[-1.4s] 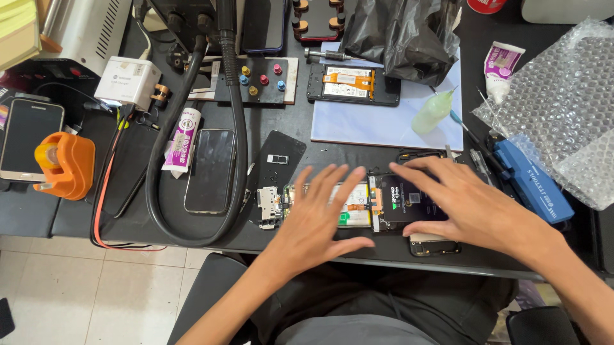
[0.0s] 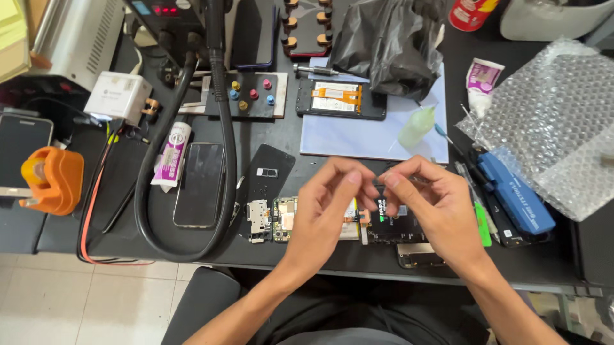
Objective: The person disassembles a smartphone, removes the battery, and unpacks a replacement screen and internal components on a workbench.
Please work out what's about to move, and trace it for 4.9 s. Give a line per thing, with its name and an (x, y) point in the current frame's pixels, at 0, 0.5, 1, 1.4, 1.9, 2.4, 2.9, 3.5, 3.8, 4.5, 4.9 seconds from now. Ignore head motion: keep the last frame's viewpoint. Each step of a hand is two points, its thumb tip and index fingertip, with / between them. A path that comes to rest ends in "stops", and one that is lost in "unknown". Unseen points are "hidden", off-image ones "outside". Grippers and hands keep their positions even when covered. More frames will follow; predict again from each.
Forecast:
pale green squeeze bottle: (417, 127) (417, 127) (417, 127) (417, 127) (417, 127) (417, 127) (417, 127) (417, 127) (417, 127) (447, 92) (470, 54)
left hand: (356, 178)/(371, 181) (356, 187)/(374, 185) (364, 195)/(362, 193) (369, 200)/(367, 199) (365, 205)/(366, 183) (361, 211)/(364, 187) (363, 201)/(356, 189) (359, 200)/(356, 196) (328, 173)/(325, 174) (321, 160)/(325, 153) (329, 166)/(338, 156)
right hand: (389, 182)/(382, 185) (386, 183)/(382, 186) (372, 192)/(371, 188) (376, 195)/(368, 188) (383, 189)/(375, 181) (375, 194)/(369, 193) (370, 196)/(364, 195) (371, 199)/(366, 196) (416, 155)/(412, 159) (441, 102)/(458, 76) (465, 59)/(485, 33)

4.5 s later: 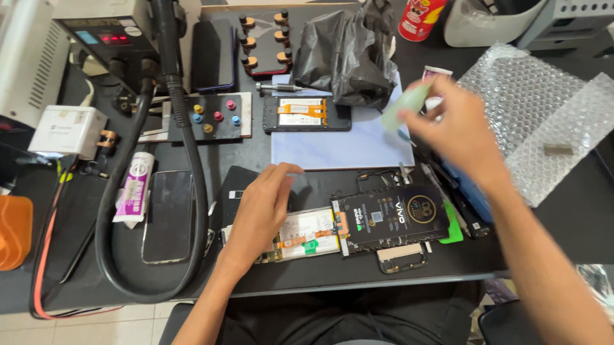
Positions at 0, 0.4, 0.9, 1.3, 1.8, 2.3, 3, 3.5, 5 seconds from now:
pale green squeeze bottle: (405, 106) (422, 68) stops
black plastic bag: (345, 56) (345, 56) (345, 56) (346, 44) (354, 35) stops
black opened phone with orange flex cable: (307, 114) (307, 114) (307, 114) (307, 114) (302, 112) (301, 119) (346, 248) (354, 242) (371, 226)
left hand: (292, 180)/(295, 173) (301, 187)/(309, 176) (295, 186)/(302, 175) (290, 186)/(297, 176) (282, 185)/(288, 175) (183, 156)/(195, 148) (329, 249)/(344, 222) (354, 245)/(353, 205) (375, 230)/(379, 196)
right hand: (401, 116)/(413, 91) (418, 73)/(433, 49) (387, 71)/(415, 17) (371, 85)/(380, 70) (329, 136)/(326, 90) (330, 151)/(336, 102) (407, 267)/(356, 193) (575, 142)/(578, 109) (587, 162)/(604, 142)

